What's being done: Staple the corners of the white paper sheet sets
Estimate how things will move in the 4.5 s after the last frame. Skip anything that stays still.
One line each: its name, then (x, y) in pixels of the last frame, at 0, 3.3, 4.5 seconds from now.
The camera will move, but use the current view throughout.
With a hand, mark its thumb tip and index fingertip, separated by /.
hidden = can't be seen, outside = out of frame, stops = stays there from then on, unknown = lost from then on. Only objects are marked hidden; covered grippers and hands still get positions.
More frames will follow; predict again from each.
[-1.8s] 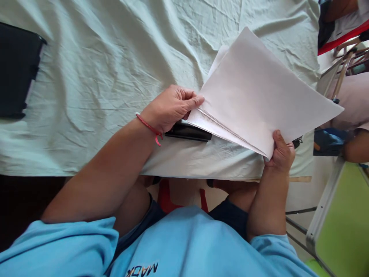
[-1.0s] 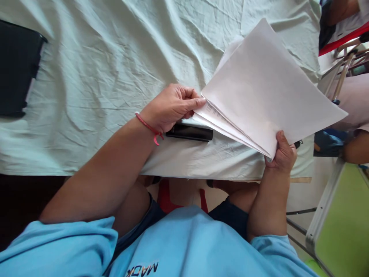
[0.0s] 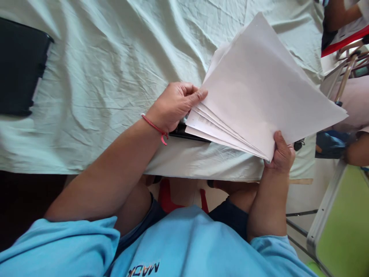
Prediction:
stack of white paper sheets: (264, 90) (277, 85) (267, 99)
left hand: (210, 93)/(202, 99) (213, 87)/(205, 102) (210, 108)/(201, 113)

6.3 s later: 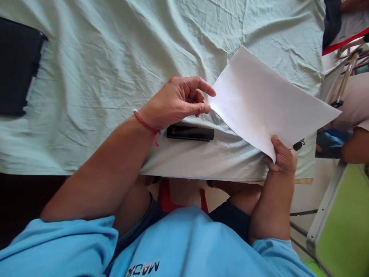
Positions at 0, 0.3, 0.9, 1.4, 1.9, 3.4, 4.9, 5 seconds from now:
stack of white paper sheets: (268, 103) (266, 113) (265, 119) (273, 123) (268, 121) (266, 102) (271, 95) (274, 92)
black stapler: (190, 133) (190, 133) (190, 133) (190, 134) (191, 134) (191, 141) stops
left hand: (214, 111)/(213, 100) (206, 122)/(207, 122) (204, 130)/(205, 127) (199, 137)/(203, 132) (201, 140)/(205, 134) (205, 111)/(192, 118) (204, 104)/(199, 112) (205, 102)/(198, 113)
right hand: (272, 135)/(277, 134) (271, 139)/(277, 137) (273, 144)/(279, 140) (280, 147)/(286, 144) (277, 146)/(283, 143) (275, 133)/(281, 132) (278, 134)/(283, 131) (279, 134)/(283, 131)

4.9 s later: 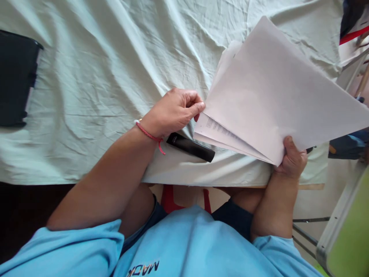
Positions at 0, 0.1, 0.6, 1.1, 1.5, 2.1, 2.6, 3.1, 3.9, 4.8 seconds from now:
stack of white paper sheets: (279, 95) (282, 92) (282, 91) (283, 86) (285, 85) (291, 82) (288, 85) (287, 85) (287, 82) (290, 79)
left hand: (205, 107)/(199, 116) (205, 105)/(198, 116) (208, 105)/(196, 117) (210, 105)/(204, 107) (210, 98)/(198, 112) (217, 102)/(200, 122) (213, 109)/(207, 113) (212, 103)/(201, 118) (208, 99)/(199, 107) (210, 102)/(196, 110)

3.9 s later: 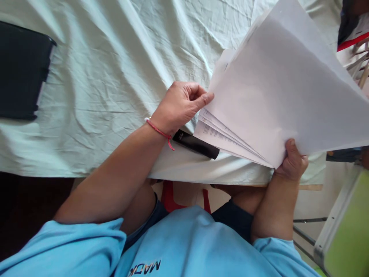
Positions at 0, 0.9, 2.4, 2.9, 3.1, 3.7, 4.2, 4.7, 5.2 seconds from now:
stack of white paper sheets: (289, 85) (292, 81) (289, 95) (288, 89) (288, 88) (290, 78) (280, 91) (276, 116) (273, 128)
left hand: (213, 98)/(204, 106) (215, 101)/(201, 109) (231, 70)/(216, 83) unknown

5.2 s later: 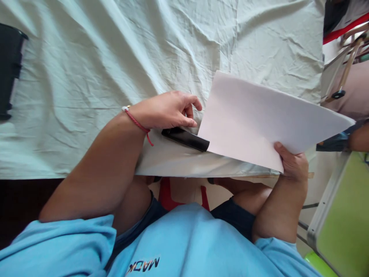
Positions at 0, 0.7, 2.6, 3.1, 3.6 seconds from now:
stack of white paper sheets: (264, 120) (263, 118) (269, 106) (269, 104) (278, 104)
black stapler: (186, 138) (189, 130) (207, 139) stops
left hand: (196, 125)/(201, 116) (200, 139)/(198, 135) unknown
right hand: (273, 142)/(280, 140) (272, 141)/(279, 138) (276, 138)/(284, 134) (276, 138)/(285, 135) (279, 137)/(284, 133)

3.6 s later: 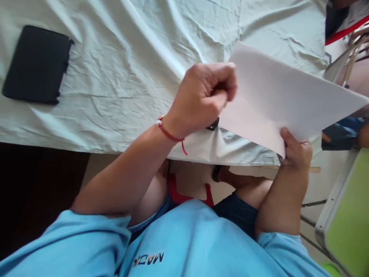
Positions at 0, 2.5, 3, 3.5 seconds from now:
stack of white paper sheets: (280, 97) (262, 79) (250, 79) (258, 77)
left hand: (224, 99)/(229, 104) (209, 89)/(192, 94) (209, 88)/(193, 89) (215, 90)/(199, 88)
right hand: (281, 127)/(287, 125) (274, 99)/(275, 105) unknown

